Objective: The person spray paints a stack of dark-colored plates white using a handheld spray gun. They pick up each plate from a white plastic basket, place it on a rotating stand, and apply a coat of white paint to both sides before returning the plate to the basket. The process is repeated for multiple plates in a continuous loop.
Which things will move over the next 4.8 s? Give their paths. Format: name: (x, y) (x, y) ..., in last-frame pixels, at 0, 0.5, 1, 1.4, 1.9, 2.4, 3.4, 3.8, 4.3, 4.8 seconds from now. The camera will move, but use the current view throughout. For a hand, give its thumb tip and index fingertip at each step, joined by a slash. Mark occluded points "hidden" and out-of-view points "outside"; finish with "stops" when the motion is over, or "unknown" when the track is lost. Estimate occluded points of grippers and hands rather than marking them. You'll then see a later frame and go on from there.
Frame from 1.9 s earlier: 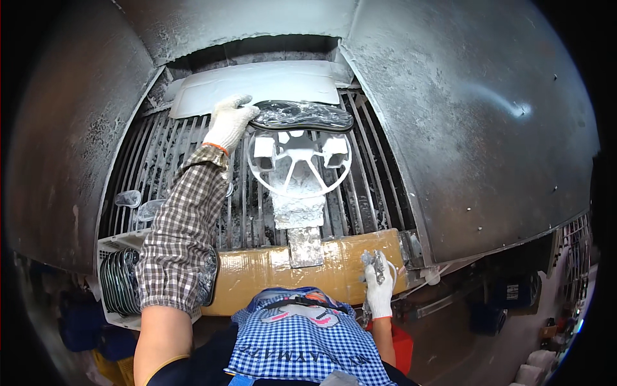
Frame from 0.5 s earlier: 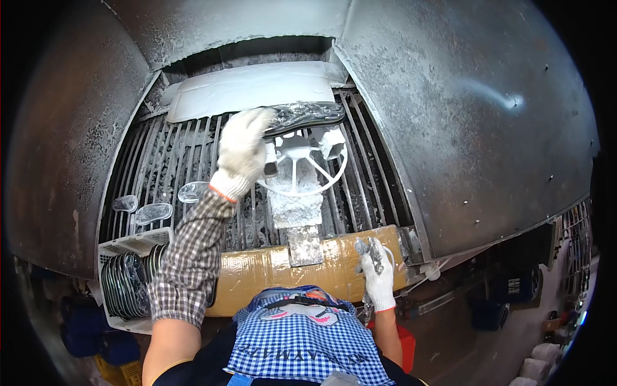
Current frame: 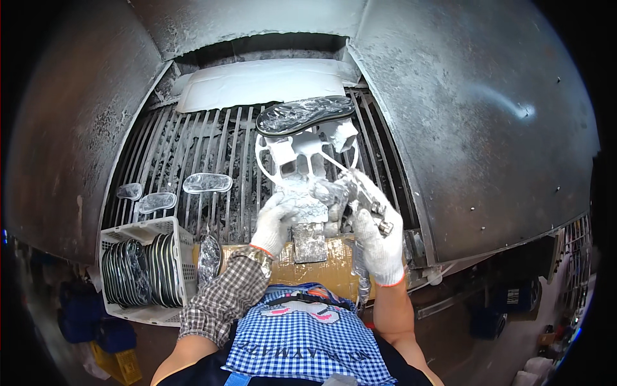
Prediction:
metal spray gun: (351, 193) (353, 167) (366, 162) (365, 167) (388, 156) (383, 160) (404, 191) (407, 193) (377, 189) (378, 170)
left hand: (289, 205)/(290, 192) (300, 199)/(304, 184) (301, 199)/(305, 185) (299, 200)/(304, 186) (291, 196)/(297, 182) (281, 195)/(289, 181) (285, 193)/(293, 179) (257, 181)/(265, 172) (239, 159)/(246, 155) (238, 157)/(244, 155)
right hand: (352, 213)/(352, 173) (350, 178)/(353, 149) (368, 166)/(372, 144) (365, 174)/(371, 150) (388, 159)/(395, 140) (382, 164)/(387, 144) (409, 195)/(412, 172) (410, 199)/(412, 176) (375, 201)/(378, 172) (378, 176)/(381, 154)

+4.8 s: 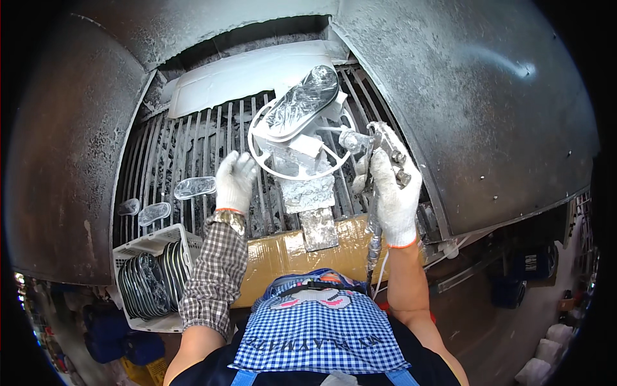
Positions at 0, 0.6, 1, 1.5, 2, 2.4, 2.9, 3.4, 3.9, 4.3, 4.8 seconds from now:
metal spray gun: (374, 148) (368, 156) (372, 153) (397, 151) (412, 161) (402, 160) (414, 167) (400, 177) (365, 162) (375, 145) (421, 153)
left hand: (233, 154)/(238, 151) (279, 180)/(292, 170) (267, 178)/(282, 167) (249, 172)/(263, 164) (240, 166)/(250, 160) (284, 180)/(295, 173) (260, 177)/(275, 170) (244, 173)/(253, 167) (256, 186)/(268, 183) (268, 188)/(280, 182) (268, 182)/(280, 168)
right hand: (374, 154)/(375, 129) (370, 168)/(373, 139) (371, 161)/(374, 135) (397, 156)/(398, 133) (409, 172)/(414, 141) (402, 166)/(404, 140) (419, 175)/(419, 149) (407, 187)/(404, 157) (368, 173)/(368, 144) (379, 149)/(382, 125) (432, 154)/(436, 132)

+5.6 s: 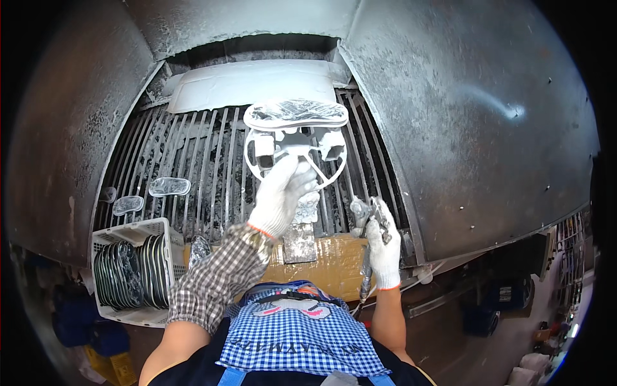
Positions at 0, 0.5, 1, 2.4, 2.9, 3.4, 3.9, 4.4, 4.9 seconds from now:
metal spray gun: (368, 216) (376, 245) (360, 243) (344, 248) (351, 252) (367, 258) stops
plastic-wrapped black shoe sole: (296, 114) (289, 113) (290, 109) (210, 194) stops
plastic-wrapped black shoe sole: (200, 253) (200, 253) (200, 253) (201, 261) (205, 272) (303, 171) (302, 111) (299, 115) (299, 116)
left hand: (288, 161)/(296, 157) (313, 123)/(313, 120) (304, 107)/(308, 108) (215, 226)/(211, 216) (210, 254)/(208, 243) (248, 155)/(249, 130) (259, 104)/(258, 90) (254, 111)/(244, 99) (268, 114)/(259, 99)
right hand: (369, 220)/(374, 201) (377, 247)/(386, 231) (355, 251)/(357, 242) (339, 254)/(343, 246) (343, 258)/(347, 246) (359, 263)/(362, 250) stops

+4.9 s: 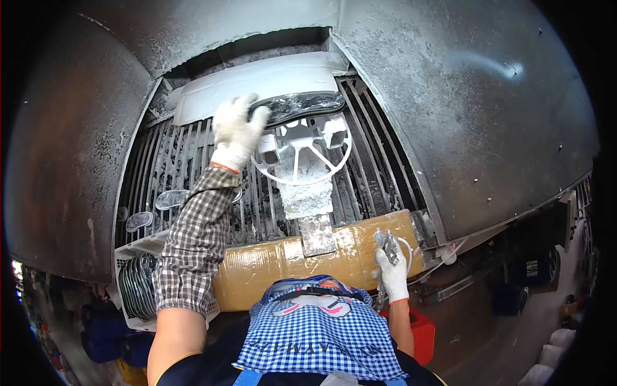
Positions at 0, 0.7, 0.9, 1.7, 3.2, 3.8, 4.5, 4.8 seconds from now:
metal spray gun: (387, 245) (387, 243) (385, 237) (325, 166) (375, 144) (383, 149) (392, 167) (395, 172)
left hand: (265, 110)/(254, 97) (291, 121)/(298, 107) (282, 130)/(298, 108) (287, 195)/(289, 182) (283, 191)/(290, 178) (268, 189)/(274, 175) (282, 187)/(292, 177) (262, 185)/(274, 174)
right hand: (379, 251)/(381, 239) (380, 248)/(388, 230) (378, 243)/(390, 221) (327, 179)/(326, 141) (377, 147)/(382, 124) (383, 153)/(388, 130) (397, 173)/(399, 148) (400, 177)/(400, 151)

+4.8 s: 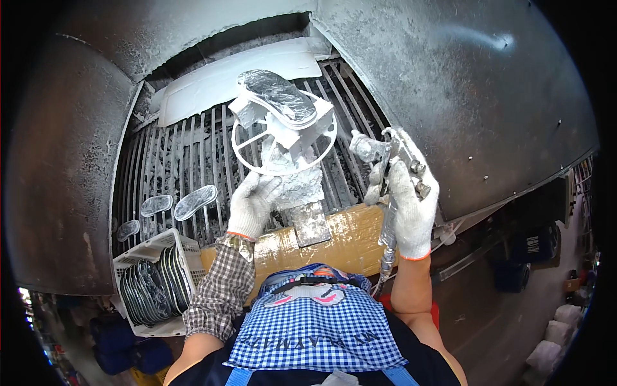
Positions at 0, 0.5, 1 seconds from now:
metal spray gun: (388, 154) (367, 160) (348, 144)
left hand: (252, 179)/(264, 166) (222, 165)/(237, 161) (206, 150)/(222, 149)
right hand: (393, 160)/(392, 133) (369, 170)/(365, 139) (350, 149)/(350, 124)

